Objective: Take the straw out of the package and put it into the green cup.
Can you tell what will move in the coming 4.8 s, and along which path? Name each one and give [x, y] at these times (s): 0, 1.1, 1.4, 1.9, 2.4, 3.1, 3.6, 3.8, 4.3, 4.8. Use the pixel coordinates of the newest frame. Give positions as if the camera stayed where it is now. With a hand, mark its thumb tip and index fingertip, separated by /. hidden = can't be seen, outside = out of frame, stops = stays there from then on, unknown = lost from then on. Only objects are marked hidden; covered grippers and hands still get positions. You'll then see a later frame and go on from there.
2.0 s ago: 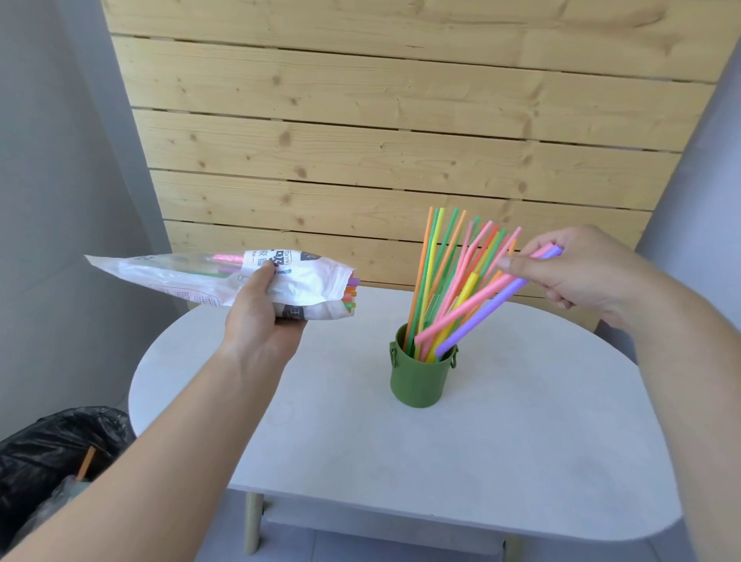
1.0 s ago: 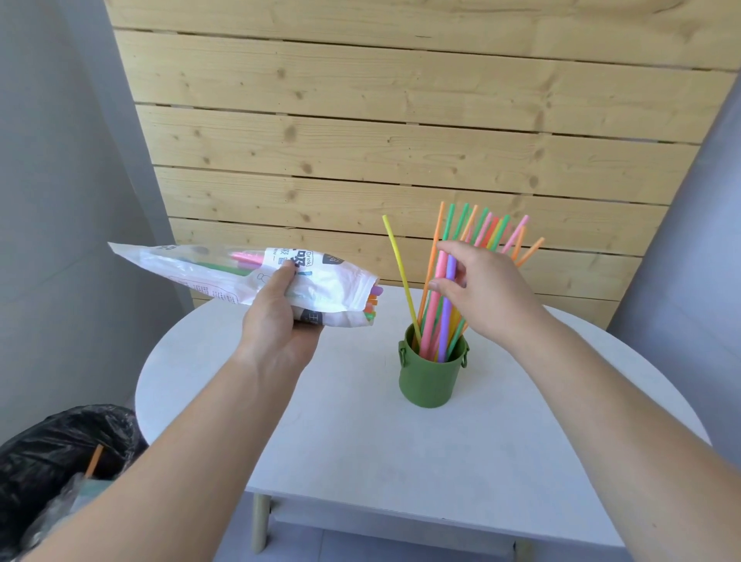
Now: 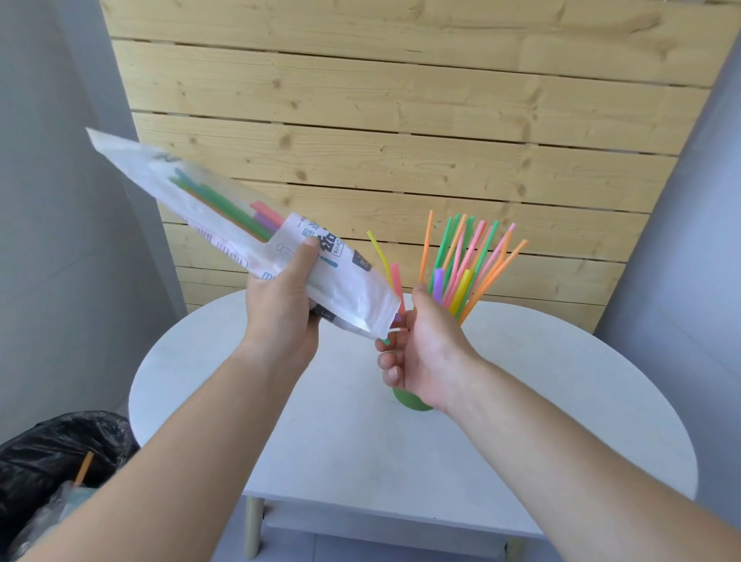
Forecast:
white plastic straw package: [264, 238] [261, 287] [264, 285] [243, 287] [242, 289] [256, 289] [252, 287] [246, 276] [244, 270] [236, 283]
pair of wide pink and purple straws: [326, 265] [347, 290] [356, 292] [397, 281] [502, 298] [467, 318] [451, 336] stops
bunch of orange, green and pink thin straws: hidden hidden hidden hidden hidden hidden hidden [378, 311] [372, 301] [389, 286]
left hand: [319, 243]/[315, 240] [307, 269]/[311, 266] [310, 269]/[316, 266] [291, 269]/[299, 268] [290, 272]/[297, 273] [302, 275]/[305, 274] [298, 271]/[303, 269] [295, 260]/[297, 257] [298, 257]/[297, 257] [285, 264]/[292, 261]
right hand: [417, 286]/[388, 327] [401, 283]/[402, 301] [398, 292]/[401, 306] [450, 274]/[445, 271] [557, 274]/[547, 270] [477, 269]/[471, 265] [468, 249]/[462, 246] [447, 253]/[452, 293] [403, 288]/[401, 305] [428, 264]/[428, 282]

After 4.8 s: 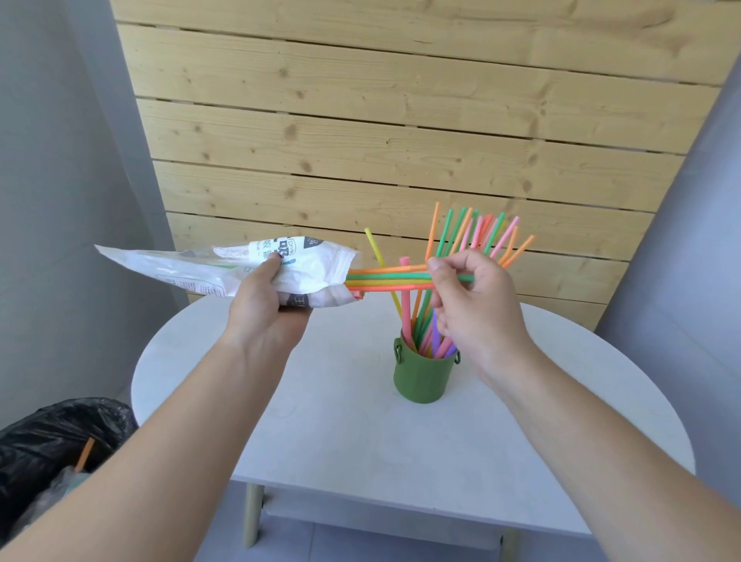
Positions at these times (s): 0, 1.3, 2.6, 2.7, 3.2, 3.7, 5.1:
white plastic straw package: [241, 272] [235, 280] [233, 279] [234, 279] [231, 264] [266, 247] [247, 256]
bunch of orange, green and pink thin straws: [394, 278] [538, 271] [441, 282] [440, 283] [463, 241] stops
bunch of orange, green and yellow thin straws: hidden hidden hidden hidden [351, 287] [392, 294] [383, 283]
left hand: [290, 254]/[297, 252] [284, 262]/[288, 260] [280, 265]/[289, 263] [282, 264]/[290, 263] [280, 246]/[292, 244] [319, 234]/[329, 231] [296, 241]/[304, 236]
right hand: [434, 257]/[433, 275] [628, 217]/[629, 234] [436, 228]/[448, 210] [437, 227]/[448, 206] [486, 187]/[494, 230] [403, 264]/[397, 292] [416, 267]/[412, 281]

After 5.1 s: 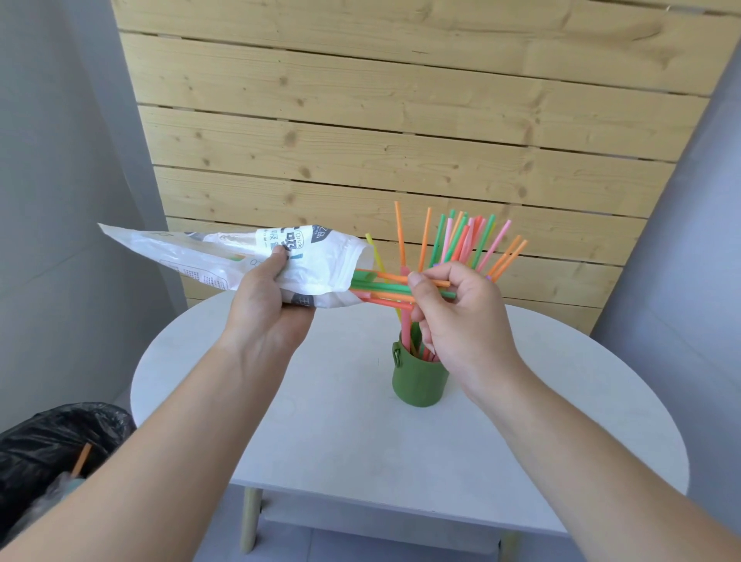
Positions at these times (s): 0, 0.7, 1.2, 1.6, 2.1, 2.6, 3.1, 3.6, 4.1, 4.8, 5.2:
white plastic straw package: [248, 261] [240, 259] [241, 257] [245, 258] [232, 264] [233, 268] [258, 275] [267, 278] [260, 279] [251, 278] [249, 276]
bunch of orange, green and yellow thin straws: [382, 287] [388, 290] [391, 290] [391, 291] [404, 278] [488, 275] [539, 290] [553, 293] [498, 289] [443, 274] [433, 283]
left hand: [296, 246]/[304, 241] [291, 243]/[296, 239] [294, 244]/[300, 237] [296, 244]/[303, 238] [284, 246]/[293, 243] [285, 251]/[292, 248] [308, 260]/[316, 257] [314, 264]/[326, 266] [305, 267]/[315, 263] [297, 263]/[305, 259] [296, 262]/[303, 258]
right hand: [414, 272]/[411, 286] [421, 279]/[416, 285] [409, 285]/[411, 286] [414, 274]/[421, 283] [447, 271]/[449, 269] [555, 258]/[557, 257] [601, 264]/[605, 263] [604, 257]/[608, 257] [509, 248]/[519, 247] [440, 231]/[458, 191] [433, 238]/[442, 208]

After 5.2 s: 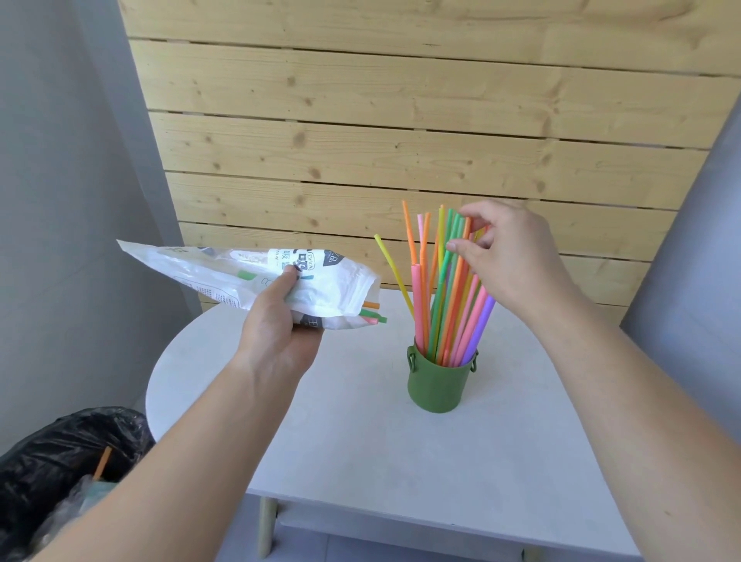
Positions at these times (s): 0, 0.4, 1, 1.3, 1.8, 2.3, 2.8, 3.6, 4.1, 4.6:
white plastic straw package: [259, 282] [260, 279] [270, 242] [284, 229] [260, 260] [260, 267] [253, 275] [250, 279] [257, 279] [268, 283]
bunch of green, blue, orange and pink straws: hidden [310, 293] [288, 257] [307, 257] [386, 307] [393, 304] [408, 285] [468, 273] [539, 268] [591, 281]
left hand: [306, 266]/[314, 262] [306, 260]/[314, 255] [323, 239]/[329, 236] [338, 240]/[344, 239] [308, 254]/[313, 248] [307, 261]/[314, 255] [302, 264]/[308, 256] [297, 266]/[304, 258] [302, 267]/[310, 258] [311, 273]/[320, 264]
right hand: [448, 238]/[457, 207] [462, 227]/[467, 201] [431, 275]/[386, 331] [430, 286]/[389, 325] [410, 291]/[412, 314] [410, 282]/[406, 299] [444, 258]/[437, 279] [552, 235]/[551, 256] [658, 215]/[655, 239] [677, 215]/[683, 246]

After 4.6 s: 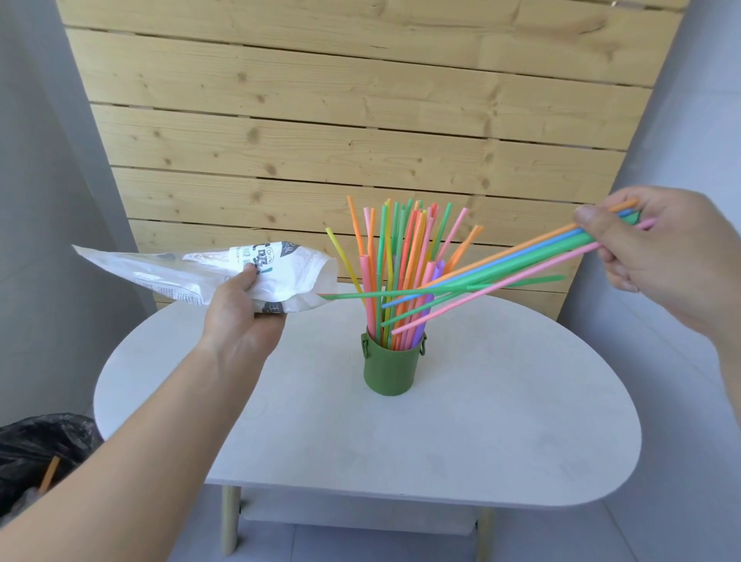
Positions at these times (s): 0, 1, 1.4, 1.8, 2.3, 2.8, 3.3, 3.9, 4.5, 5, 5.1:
white plastic straw package: [220, 276] [253, 276] [239, 274] [223, 272] [216, 273] [187, 276] [189, 274] [189, 272] [185, 267] [160, 231] [153, 217]
bunch of green, blue, orange and pink straws: [512, 264] [445, 260] [463, 252] [489, 254] [469, 273] [429, 271] [420, 272] [412, 275] [400, 260] stops
left hand: [264, 265]/[273, 257] [304, 278]/[313, 268] [292, 275]/[300, 265] [273, 272]/[281, 265] [269, 274]/[275, 265] [243, 270]/[246, 264] [245, 269]/[250, 262] [247, 269]/[251, 261] [243, 263]/[248, 255] [222, 240]/[227, 226] [223, 232]/[227, 215]
right hand: [576, 204]/[581, 230] [490, 205]/[498, 233] [522, 197]/[526, 222] [560, 185]/[562, 204] [505, 211]/[520, 232] [443, 222]/[468, 230] [428, 233]/[444, 204] [418, 239]/[429, 203] [490, 192]/[479, 227] [389, 258]/[362, 293] [375, 277]/[338, 317]

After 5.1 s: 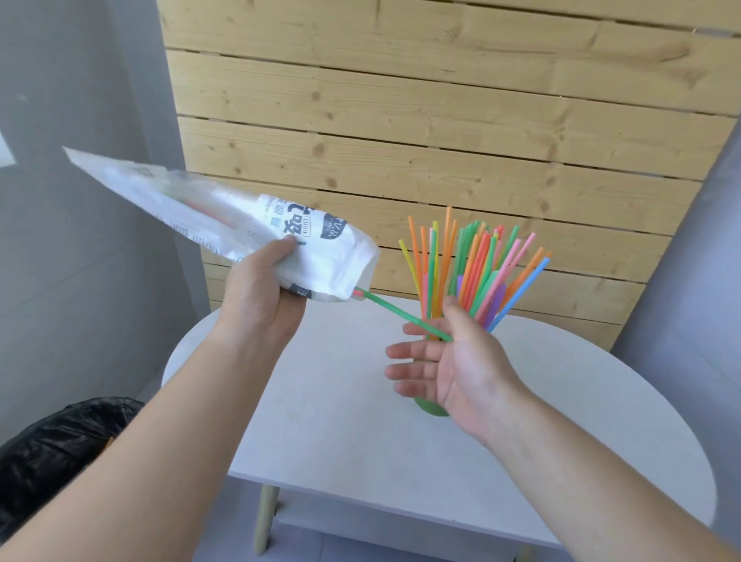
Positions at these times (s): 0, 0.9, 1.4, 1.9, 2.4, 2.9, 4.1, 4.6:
white plastic straw package: [241, 226] [338, 232] [319, 194] [292, 171] [245, 202] [245, 246] [285, 269] [284, 273]
bunch of green, blue and pink straws: [353, 290] [364, 267] [377, 292] [360, 282] [393, 315] [426, 295] [565, 326] [511, 301]
left hand: [300, 243]/[304, 227] [337, 220]/[397, 232] [383, 232]/[365, 216] [366, 213]/[335, 195] [300, 202]/[304, 205] [272, 229]/[289, 227] [295, 243]/[316, 243] [294, 250]/[313, 249]
right hand: [444, 297]/[403, 333] [442, 295]/[413, 319] [429, 309]/[391, 324] [425, 312]/[389, 334] [406, 319]/[407, 321] [467, 295]/[467, 293] [611, 301]/[621, 306] [520, 263]/[541, 253]

